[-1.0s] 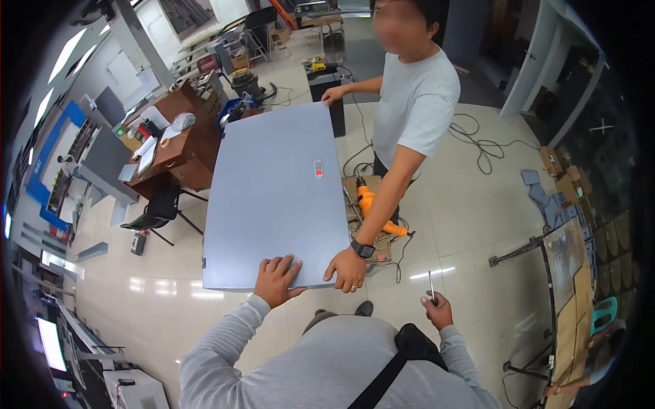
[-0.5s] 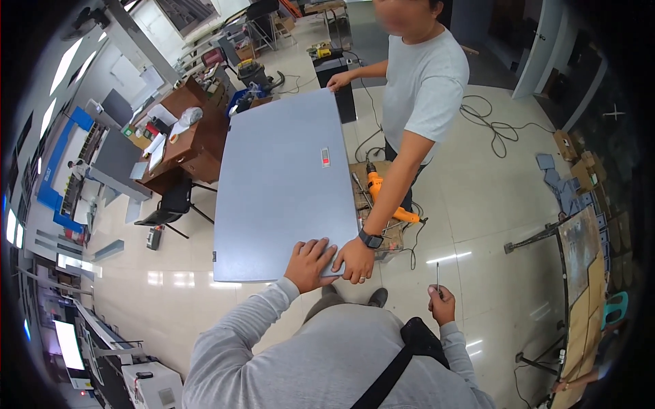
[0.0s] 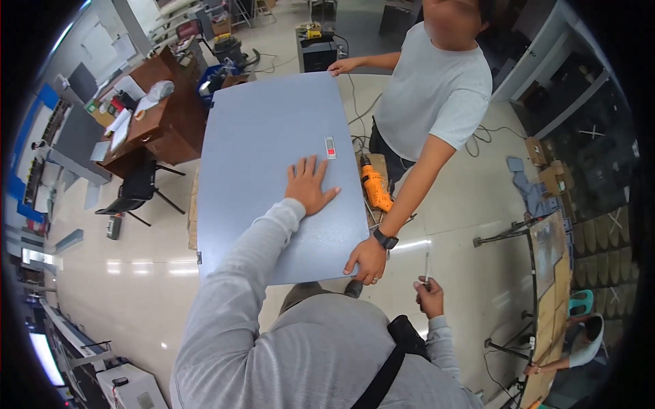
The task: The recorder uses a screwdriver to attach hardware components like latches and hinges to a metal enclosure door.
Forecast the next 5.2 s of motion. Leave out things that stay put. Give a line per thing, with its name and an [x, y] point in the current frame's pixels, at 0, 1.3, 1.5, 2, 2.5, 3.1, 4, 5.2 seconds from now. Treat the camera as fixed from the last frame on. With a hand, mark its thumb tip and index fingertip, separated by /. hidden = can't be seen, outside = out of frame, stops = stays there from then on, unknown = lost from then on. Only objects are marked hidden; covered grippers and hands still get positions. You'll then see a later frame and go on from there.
screwdriver with black and yellow handle: [426, 278] [418, 343] [418, 343] [430, 320] [420, 322] [432, 293] [404, 277] [394, 267]
left hand: [335, 188]/[324, 162] [355, 189]/[345, 162] [355, 188]/[345, 160] [350, 180]/[340, 153] [329, 252]/[326, 221] [246, 280]/[232, 245] [251, 282]/[224, 259] [229, 262]/[214, 247]
right hand: [415, 284]/[418, 280] [416, 336]/[413, 340] [416, 335]/[411, 339] [429, 314]/[425, 318] [417, 322]/[411, 325] [425, 282]/[424, 289] [399, 252]/[401, 252] [381, 268]/[384, 261]

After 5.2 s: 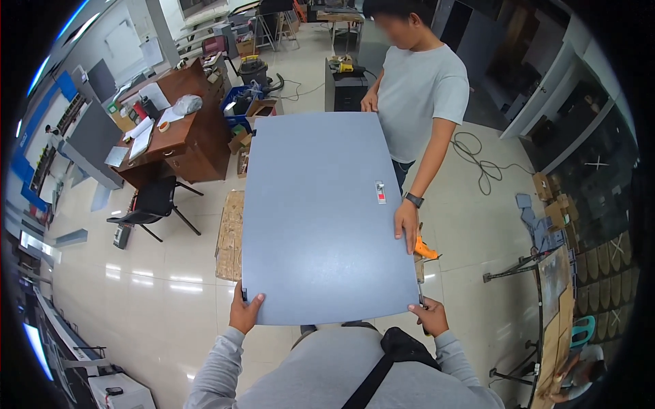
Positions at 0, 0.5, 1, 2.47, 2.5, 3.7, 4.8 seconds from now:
grey metal enclosure with door: [322, 217] [316, 216] [321, 216] [334, 218] [332, 217] [327, 213] [334, 209]
screwdriver with black and yellow handle: [422, 303] [412, 299] [418, 298] [433, 308] [431, 308] [435, 295] [451, 296]
left hand: [262, 294]/[244, 278] [251, 296]/[232, 288] [256, 293]/[241, 284] [272, 296]/[258, 275] [271, 296]/[257, 276] [267, 293]/[254, 282] [285, 298]/[270, 280]
right hand: [411, 304]/[412, 297] [402, 304]/[404, 297] [407, 300]/[407, 301] [425, 292]/[425, 294] [424, 294]/[424, 296] [419, 294]/[423, 288] [433, 285]/[446, 297]

